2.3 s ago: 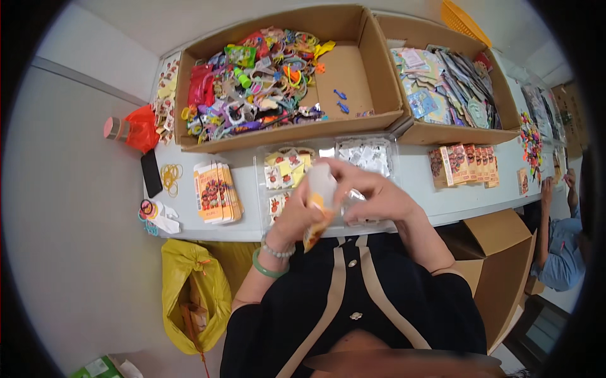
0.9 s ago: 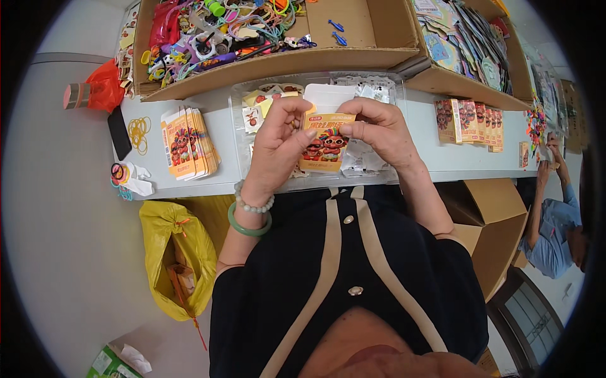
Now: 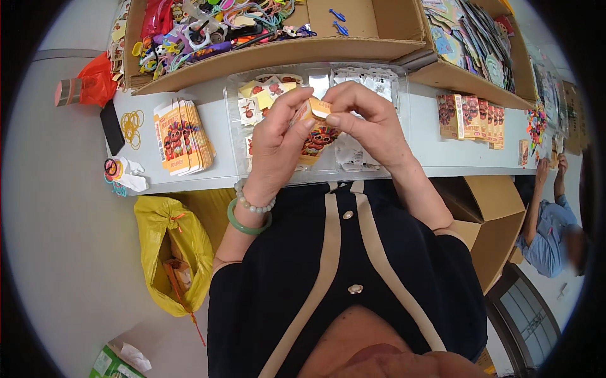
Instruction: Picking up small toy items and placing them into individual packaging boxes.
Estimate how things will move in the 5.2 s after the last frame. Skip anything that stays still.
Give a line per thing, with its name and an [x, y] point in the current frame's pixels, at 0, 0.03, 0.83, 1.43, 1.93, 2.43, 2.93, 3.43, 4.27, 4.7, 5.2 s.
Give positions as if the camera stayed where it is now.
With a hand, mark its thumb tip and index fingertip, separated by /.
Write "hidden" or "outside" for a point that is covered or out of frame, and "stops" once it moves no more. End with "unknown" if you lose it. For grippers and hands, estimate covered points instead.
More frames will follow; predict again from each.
orange printed packaging box: [317, 132] [317, 133] [312, 139] [316, 148] [310, 147] [310, 147] [305, 144] [339, 88] [325, 112] [312, 107] [319, 116]
blue flat packet with zigzag edge: [446, 43] [446, 43] [446, 43] [446, 43] [446, 43] [446, 43] [446, 43] [446, 43] [431, 46] [466, 36] [321, 92]
left hand: [308, 118]/[304, 91] [309, 119]/[306, 92] [304, 123]/[301, 90] [308, 136]/[310, 106] [302, 133]/[303, 102] [301, 130]/[308, 105] [293, 117]/[298, 98] [288, 99]/[300, 74] [319, 124]/[316, 102] [312, 124]/[303, 88] [315, 130]/[316, 103]
right hand: [332, 123]/[326, 110] [330, 121]/[325, 109] [333, 119]/[321, 102] [329, 129]/[319, 119] [322, 128]/[309, 112] [335, 128]/[322, 115] [330, 129]/[317, 108] [358, 106]/[351, 80] [427, 54]/[423, 43] [466, 29]/[463, 19] [358, 90]/[358, 80]

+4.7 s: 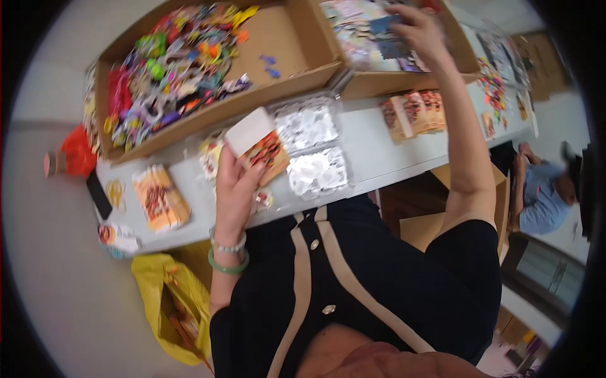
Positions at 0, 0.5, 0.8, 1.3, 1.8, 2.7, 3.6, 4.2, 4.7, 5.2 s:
orange printed packaging box: [259, 149] [266, 157] [265, 158] [270, 159] [283, 169] [285, 171] [257, 157] [265, 157] [261, 155] [274, 165]
blue flat packet with zigzag edge: [390, 36] [247, 142] [241, 152] [247, 161] hidden hidden [246, 151] [256, 151] [251, 150] [260, 160]
blue cord loop: hidden hidden hidden hidden hidden hidden [249, 58] [259, 73] [263, 58] [268, 150]
small blue plastic fish toy: [268, 60] [268, 60] [268, 60] [268, 60] [268, 60] hidden hidden hidden hidden [269, 133]
left hand: [262, 165]/[249, 134] [265, 170]/[262, 146] [261, 174]/[259, 149] [267, 176]/[265, 155] [271, 187]/[271, 162] [272, 189]/[274, 163] [258, 172]/[254, 149] [264, 175]/[262, 152] [262, 173]/[260, 150] [275, 178]/[274, 159]
right hand: [391, 28]/[386, 20] [288, 126]/[282, 118] [292, 138]/[284, 134] [293, 149]/[276, 144] [290, 66]/[275, 55] [254, 81]/[247, 79] [262, 51]/[264, 48] [270, 70]/[259, 66] [271, 60]/[259, 53] [281, 147]/[264, 130]

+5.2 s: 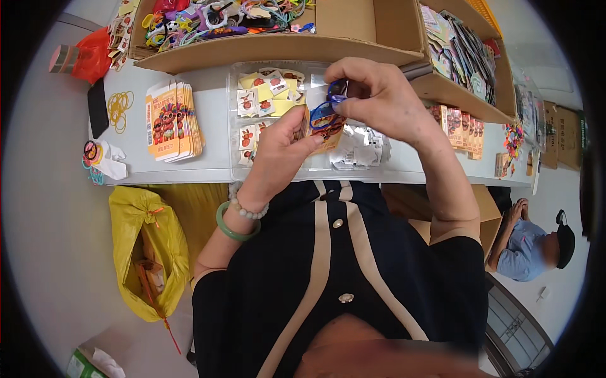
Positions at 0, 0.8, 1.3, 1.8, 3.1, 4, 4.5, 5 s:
orange printed packaging box: [325, 125] [324, 130] [324, 122] [324, 122] [327, 116] [330, 120] [330, 118] [337, 122]
blue cord loop: [329, 107] [323, 117] [326, 112] [335, 106] [334, 103] [333, 109] [328, 114] [348, 119]
right hand: [343, 108]/[333, 85] [340, 105]/[340, 95] [346, 108]/[339, 92] [357, 111]/[345, 95] [368, 121]/[342, 105] [354, 126]/[345, 110] [346, 123]/[346, 114] [378, 109]/[365, 96]

